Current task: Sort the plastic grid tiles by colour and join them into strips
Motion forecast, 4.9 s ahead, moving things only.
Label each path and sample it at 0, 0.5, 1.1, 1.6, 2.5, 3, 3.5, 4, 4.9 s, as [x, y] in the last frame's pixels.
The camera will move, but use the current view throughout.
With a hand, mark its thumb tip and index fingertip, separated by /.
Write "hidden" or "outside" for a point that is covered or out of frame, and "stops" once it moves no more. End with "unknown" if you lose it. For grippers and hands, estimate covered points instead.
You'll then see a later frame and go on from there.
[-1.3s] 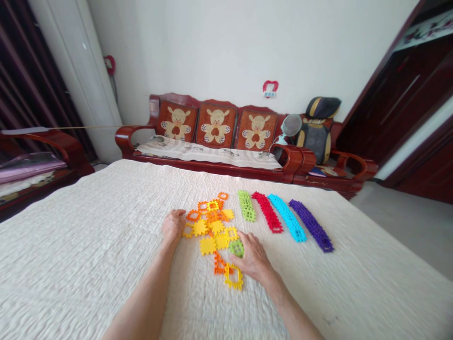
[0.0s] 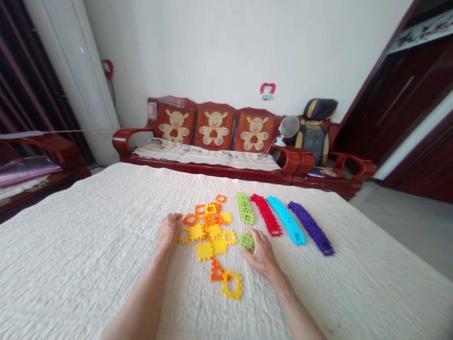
green square grid tile: [247, 242] [249, 222] stops
orange square frame tile: [200, 210] [200, 210] [200, 210] [200, 210] [200, 210] [200, 210] [212, 209] [202, 213] [199, 216]
yellow square frame tile: [210, 209] [210, 209] [210, 209] [210, 209] [210, 209] [210, 209] [215, 210] [211, 219] [209, 222]
yellow square frame tile: [184, 236] [184, 236] [184, 236] [184, 236] [181, 234] [183, 224] [191, 225] [191, 225] hidden
yellow solid square tile: [197, 232] [197, 232] [197, 232] [197, 232] [197, 232] [197, 232] [197, 232] [197, 232] [191, 240]
orange square window tile: [211, 220] [211, 220] [211, 220] [211, 220] [208, 221] [209, 221] [209, 221] [214, 236] [209, 243]
left hand: [177, 220]/[182, 217] [176, 220]/[182, 217] [177, 220]/[182, 217] [180, 217]/[186, 211] [183, 214]/[187, 211] [196, 205]/[201, 202] [213, 210]/[217, 207] [206, 206]/[209, 203] [204, 222]/[204, 212]
right hand: [246, 248]/[247, 229] [251, 229]/[249, 214] [234, 232]/[229, 222] [221, 224]/[221, 214] [219, 226]/[216, 218] [227, 221]/[223, 218] [230, 218]/[225, 214] [222, 223]/[222, 213] [221, 222]/[219, 218]

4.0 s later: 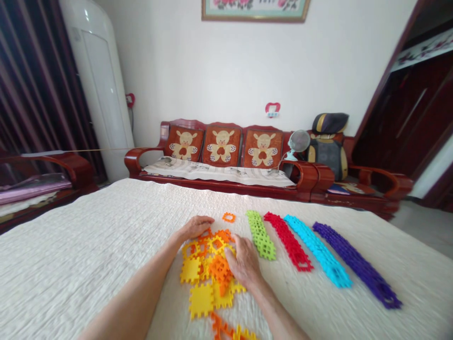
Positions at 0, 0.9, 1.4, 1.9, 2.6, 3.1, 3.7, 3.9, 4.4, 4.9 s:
orange triangular tile: [220, 328] [220, 328] [220, 328] [221, 328] [230, 267] [227, 234] [230, 239] [236, 236] stops
orange triangular tile: hidden hidden hidden hidden hidden hidden [205, 228] [219, 223] [222, 231] [222, 231]
orange square frame tile: [206, 235] [201, 239] [198, 242] [196, 242] [196, 240] [199, 237] stops
yellow square frame tile: [192, 250] hidden hidden hidden [179, 256] [181, 254] [181, 260] stops
yellow solid square tile: [191, 270] [187, 274] [179, 270] hidden hidden [191, 249] [190, 256] stops
orange square window tile: [219, 268] [209, 277] stops
left hand: [210, 226]/[215, 223] [206, 248]/[208, 234] [199, 256]/[207, 241] [197, 275]/[197, 264] [188, 250]/[192, 241] [192, 236]/[193, 233] [208, 234]/[210, 223] [219, 228]/[221, 220] [195, 227]/[198, 223] [189, 222]/[192, 220]
right hand: [229, 249]/[230, 236] [229, 249]/[226, 243] [234, 251]/[231, 249] outside/[215, 319] [226, 282]/[222, 260] [223, 239]/[226, 227] [228, 244]/[228, 231] [231, 240]/[235, 229] [234, 242]/[237, 228] [236, 238]/[233, 230]

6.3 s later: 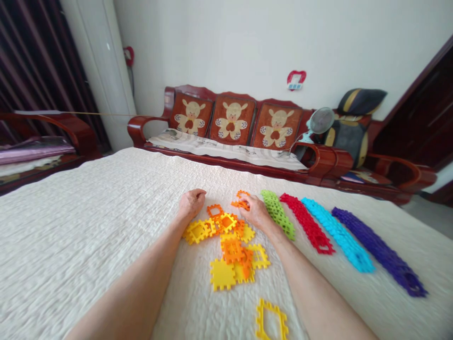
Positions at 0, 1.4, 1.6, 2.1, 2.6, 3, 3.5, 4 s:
orange triangular tile: [246, 263] [246, 218] [244, 200] [243, 205] [243, 205] [243, 205] [243, 203] [245, 201]
orange square frame tile: [243, 195] [243, 195] [243, 195] [243, 194] [248, 188] [239, 226] stops
right hand: [241, 207]/[239, 202] [249, 224]/[245, 212] [246, 202]/[243, 197] [243, 193]/[244, 189] [248, 188]/[247, 183] [245, 199]/[243, 193] [245, 208]/[238, 202] [245, 204]/[241, 201]

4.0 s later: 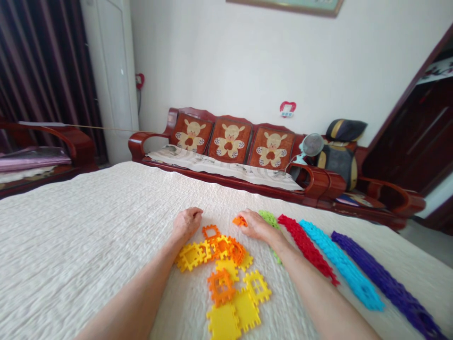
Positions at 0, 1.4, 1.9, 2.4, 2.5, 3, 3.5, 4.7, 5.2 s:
orange triangular tile: [240, 222] [245, 212] [245, 212] [249, 212] stops
orange triangular tile: [239, 221] [244, 211] [244, 212] [248, 211] stops
orange triangular tile: [242, 222] [246, 212] [247, 212] [251, 213] stops
yellow square frame tile: [190, 256] [190, 256] [190, 256] [190, 256] [190, 256] [190, 256] [203, 257] stops
left hand: [198, 214]/[202, 213] [198, 214]/[202, 213] [198, 214]/[202, 213] [198, 214]/[202, 213] [198, 214]/[202, 213] [201, 222]/[206, 219] [218, 234]/[218, 229] [213, 227]/[215, 224] [212, 225]/[213, 223]
right hand: [242, 225]/[239, 222] [246, 216]/[244, 211] [248, 214]/[243, 204] [247, 235]/[239, 232] [248, 235]/[239, 234] [247, 236]/[236, 236] [251, 235]/[240, 238] [246, 247]/[239, 238] [248, 239]/[243, 228]

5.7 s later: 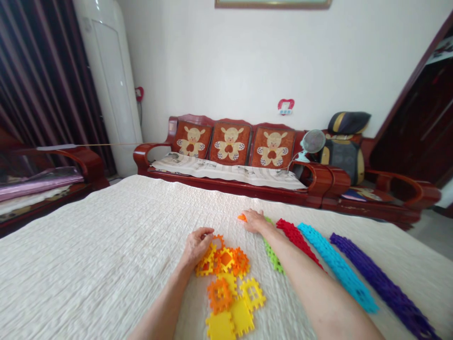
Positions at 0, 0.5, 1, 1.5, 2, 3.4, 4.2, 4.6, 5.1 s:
orange square frame tile: [240, 262] [240, 262] [240, 262] [241, 261] [247, 245] [245, 222] stops
orange square frame tile: [217, 242] [217, 242] [217, 242] [217, 242] [217, 242] [217, 242] [220, 242] [231, 234] [236, 227]
left hand: [211, 234]/[213, 233] [212, 235]/[214, 233] [211, 235]/[214, 232] [212, 234]/[214, 232] [212, 235]/[214, 232] [212, 236]/[214, 233] [212, 237]/[214, 232] [217, 241]/[220, 235] [218, 243]/[222, 236]
right hand: [243, 221]/[242, 216] [245, 224]/[242, 222] [245, 221]/[239, 215] [241, 270]/[236, 244] [251, 252]/[243, 240] [245, 226]/[247, 218] [225, 240]/[221, 236] [236, 233]/[236, 232] [240, 228]/[241, 226]

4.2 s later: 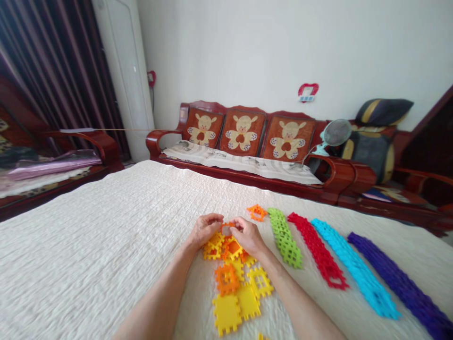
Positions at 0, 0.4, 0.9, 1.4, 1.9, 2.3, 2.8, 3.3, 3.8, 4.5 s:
orange square frame tile: [228, 230] [240, 222] [246, 217] [246, 227] [246, 229] [250, 228] [249, 228] [259, 214] [257, 215] [257, 217]
right hand: [234, 228]/[230, 224] [245, 222]/[245, 221] [251, 218]/[250, 216] [256, 233]/[247, 228] [250, 235]/[244, 224] [257, 233]/[245, 220] [246, 232]/[249, 222] [264, 220]/[259, 207] [267, 220]/[259, 206] [245, 240]/[240, 232]

